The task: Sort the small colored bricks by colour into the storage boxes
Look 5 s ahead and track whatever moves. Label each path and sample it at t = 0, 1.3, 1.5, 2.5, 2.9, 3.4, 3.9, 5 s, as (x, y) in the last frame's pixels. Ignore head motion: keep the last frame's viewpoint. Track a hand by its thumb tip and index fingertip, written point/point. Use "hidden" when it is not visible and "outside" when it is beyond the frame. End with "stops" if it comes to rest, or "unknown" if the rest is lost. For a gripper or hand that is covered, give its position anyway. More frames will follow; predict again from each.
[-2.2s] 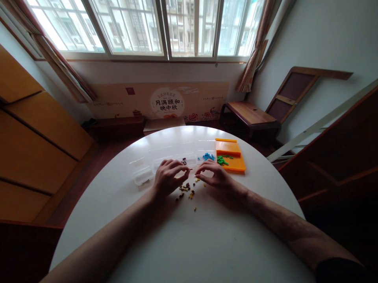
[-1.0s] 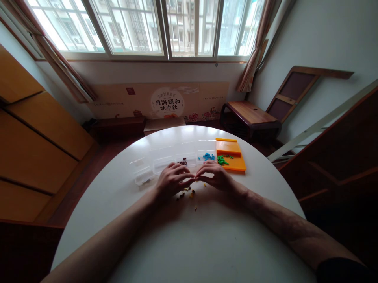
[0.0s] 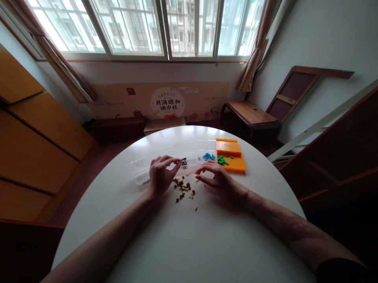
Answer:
small brown brick: (193, 192) (193, 189) (192, 189) (194, 176) (183, 163) hidden hidden hidden
left hand: (181, 161)/(180, 162) (187, 168)/(188, 170) (187, 168)/(188, 170) (192, 176)/(193, 175) (183, 163)/(181, 163) (188, 171)/(187, 173) (183, 177)/(183, 179) (181, 183)/(182, 184)
right hand: (196, 178)/(198, 177) (195, 193)/(194, 191) (195, 190)/(193, 190) (196, 177)/(196, 177) (197, 175)/(197, 178) (197, 178)/(197, 180) (198, 178)/(198, 180) (196, 189)/(188, 188)

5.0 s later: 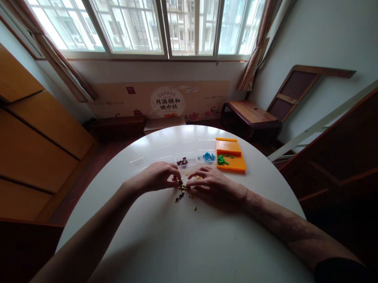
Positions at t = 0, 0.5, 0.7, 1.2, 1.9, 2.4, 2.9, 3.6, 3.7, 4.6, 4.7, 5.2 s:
small brown brick: hidden (178, 182) (178, 182) (180, 182) (181, 181) (178, 161) hidden hidden hidden hidden hidden hidden
small brown brick: hidden hidden hidden hidden hidden (183, 184) (183, 184) (182, 184) (182, 184) (179, 162) hidden hidden
left hand: (180, 182)/(180, 184) (177, 182)/(176, 185) (177, 182)/(176, 186) (178, 182)/(177, 185) (178, 181)/(177, 185) (177, 160)/(177, 162) (180, 181)/(179, 182) (179, 183)/(178, 186) (179, 182)/(178, 186) (179, 160)/(178, 161) (179, 160)/(178, 160) (187, 182)/(188, 182)
right hand: (195, 189)/(187, 188) (195, 187)/(191, 188) (196, 188)/(191, 189) (196, 188)/(191, 189) (195, 188)/(191, 188) (195, 187)/(191, 188) (197, 185)/(194, 186) (196, 184)/(194, 186) (195, 183)/(194, 185) (195, 183)/(194, 185) (196, 182)/(195, 184) (198, 176)/(197, 177)

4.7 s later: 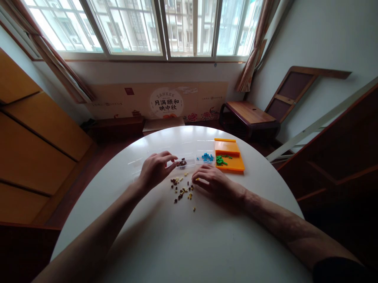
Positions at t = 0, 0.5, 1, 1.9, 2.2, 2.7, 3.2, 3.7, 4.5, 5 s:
small brown brick: hidden hidden (188, 184) (190, 185) (188, 181) (175, 165) hidden hidden hidden hidden
left hand: (178, 162)/(176, 161) (186, 183)/(187, 183) (185, 187)/(187, 186) (187, 186)/(188, 186) (186, 182)/(186, 182) (174, 165)/(175, 165) (178, 171)/(180, 171) (181, 174)/(183, 175) (186, 183)/(187, 181) (188, 183)/(189, 183)
right hand: (195, 183)/(194, 185) (197, 177)/(196, 178) (196, 185)/(193, 184) (193, 186)/(191, 186) (192, 184)/(193, 182) (192, 188)/(188, 188) (192, 186)/(190, 186) (192, 186)/(193, 186) (195, 177)/(194, 175) (192, 183)/(194, 181)

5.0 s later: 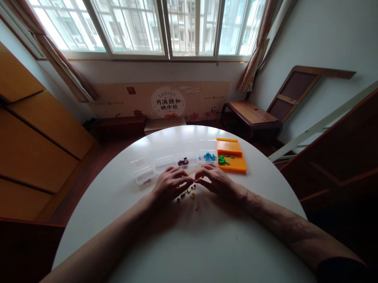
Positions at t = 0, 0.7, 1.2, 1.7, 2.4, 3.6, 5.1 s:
small brown brick: (194, 181) (178, 163) hidden hidden hidden hidden hidden
small brown brick: hidden hidden hidden (194, 180) (191, 176) (181, 165) hidden
left hand: (192, 182)/(193, 182) (177, 162)/(177, 164) (183, 170)/(184, 171) (192, 184)/(191, 179) (189, 176)/(190, 175) (180, 165)/(180, 165) (175, 166)/(176, 167)

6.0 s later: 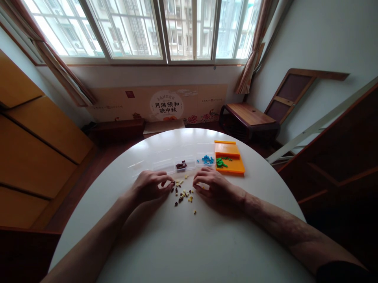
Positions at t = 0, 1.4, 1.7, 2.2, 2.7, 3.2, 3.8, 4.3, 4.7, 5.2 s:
small brown brick: (173, 182) (178, 176) (189, 183) (191, 185) (190, 184) (179, 172) (175, 168) hidden hidden hidden
left hand: (171, 183)/(172, 184) (178, 178)/(177, 178) (185, 185)/(186, 185) (188, 187)/(188, 187) (187, 184)/(188, 185) (178, 172)/(178, 173) (174, 168)/(175, 170) (163, 187)/(164, 185) (165, 184)/(166, 187) (166, 185)/(167, 188)

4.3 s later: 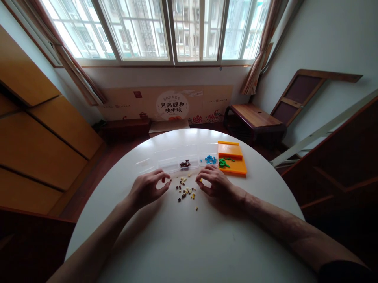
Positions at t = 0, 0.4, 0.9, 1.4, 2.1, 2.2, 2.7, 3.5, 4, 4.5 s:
small brown brick: (171, 180) (172, 180) (173, 180) (173, 180) (181, 162) (183, 162) hidden hidden hidden hidden
small brown brick: hidden hidden hidden hidden hidden hidden hidden (179, 177) (180, 165) hidden
left hand: (168, 182)/(168, 181) (170, 180)/(170, 182) (171, 181)/(171, 183) (171, 182)/(171, 183) (181, 162)/(181, 163) (182, 161)/(182, 162) (181, 175)/(182, 176) (177, 178)/(178, 180) (178, 165)/(179, 166) (179, 164)/(177, 163)

